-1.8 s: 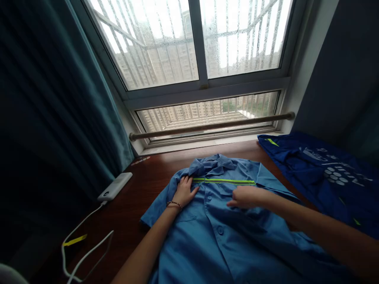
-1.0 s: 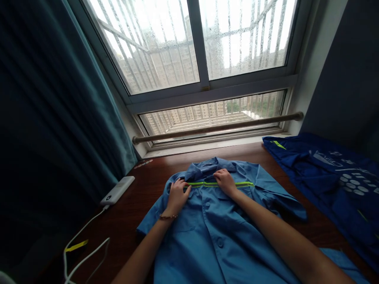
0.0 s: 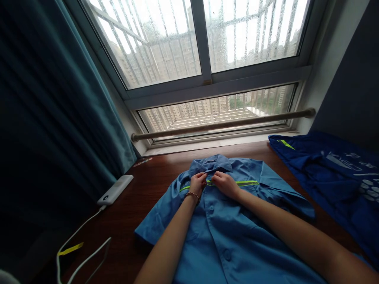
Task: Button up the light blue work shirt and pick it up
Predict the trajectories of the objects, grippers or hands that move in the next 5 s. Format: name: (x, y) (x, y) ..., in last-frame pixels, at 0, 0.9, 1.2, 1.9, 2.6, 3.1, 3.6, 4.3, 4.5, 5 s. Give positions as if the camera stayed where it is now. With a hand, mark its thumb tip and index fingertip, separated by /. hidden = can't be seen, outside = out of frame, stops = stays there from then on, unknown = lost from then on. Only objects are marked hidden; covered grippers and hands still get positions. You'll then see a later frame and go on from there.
light blue work shirt: (220, 229) (221, 230) (221, 230) (221, 230) (225, 223) (226, 219) stops
left hand: (209, 174)/(208, 175) (212, 175)/(212, 176) (211, 176)/(211, 176) (215, 177)/(215, 179) (219, 193)/(210, 195) (214, 178)/(213, 185) (215, 178)/(213, 183) (214, 177)/(213, 183) (213, 178)/(213, 184) (214, 181)/(213, 184)
right hand: (214, 180)/(213, 183) (214, 180)/(213, 182) (214, 180)/(213, 183) (217, 180)/(212, 169) (228, 167)/(226, 164) (215, 185)/(213, 185) (217, 181)/(213, 182) (216, 184)/(212, 186) stops

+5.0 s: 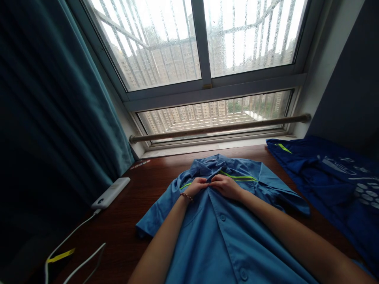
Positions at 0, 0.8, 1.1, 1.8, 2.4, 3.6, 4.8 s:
left hand: (213, 184)/(211, 187) (214, 187)/(213, 190) (216, 184)/(214, 190) (219, 185)/(219, 190) (218, 187)/(218, 187) (216, 186)/(217, 187) (222, 191)/(223, 195)
right hand: (214, 186)/(210, 188) (212, 188)/(214, 189) (218, 185)/(218, 188) (221, 186)/(214, 180) (220, 186)/(222, 188) (226, 183)/(224, 183) unknown

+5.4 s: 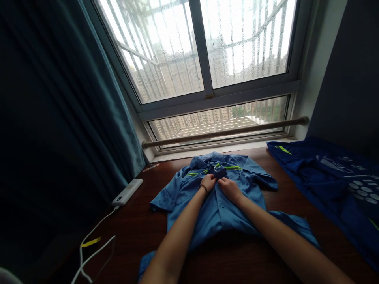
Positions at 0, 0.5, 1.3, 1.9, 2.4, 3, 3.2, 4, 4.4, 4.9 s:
light blue work shirt: (218, 200) (218, 199) (217, 200) (217, 200) (218, 197) (214, 188) (214, 189) (213, 191) (214, 190) (214, 187)
left hand: (217, 179)/(216, 182) (217, 182)/(216, 182) (219, 182)/(218, 182) (221, 183)/(221, 179) (217, 192)/(218, 188) (216, 182)/(213, 184) (214, 185)/(213, 186) (218, 188)/(215, 187) (218, 186)/(215, 185) (222, 187)/(219, 182)
right hand: (220, 185)/(220, 186) (217, 184)/(217, 187) (221, 184)/(216, 178) (222, 183)/(217, 176) (228, 172)/(226, 171) (220, 180)/(214, 178) (218, 188)/(214, 189) (217, 188)/(217, 190) (218, 188)/(218, 185) (222, 182)/(218, 175)

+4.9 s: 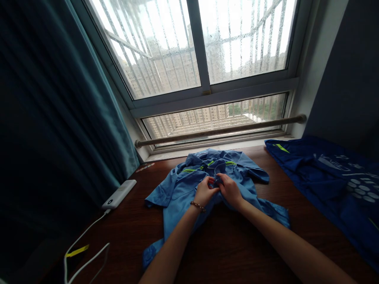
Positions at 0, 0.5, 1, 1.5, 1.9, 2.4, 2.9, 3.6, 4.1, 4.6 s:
light blue work shirt: (212, 188) (211, 179) (211, 177) (207, 181) (208, 183) (210, 186) (207, 178) (211, 182) (217, 197) (215, 192)
left hand: (220, 189)/(217, 182) (219, 190)/(217, 191) (218, 186)/(218, 187) (211, 181)/(210, 179) (214, 182)/(211, 179) (216, 180)/(214, 177) (230, 195)/(228, 190) (195, 196)/(185, 181) (218, 183)/(216, 177) (204, 173)/(205, 164)
right hand: (221, 183)/(216, 175) (227, 164)/(226, 160) (230, 161)/(230, 157) (212, 184)/(208, 187) (214, 182)/(209, 186) (216, 182)/(211, 174) (223, 166)/(224, 168) (233, 181)/(237, 169) (225, 170)/(214, 174) (211, 180)/(205, 182)

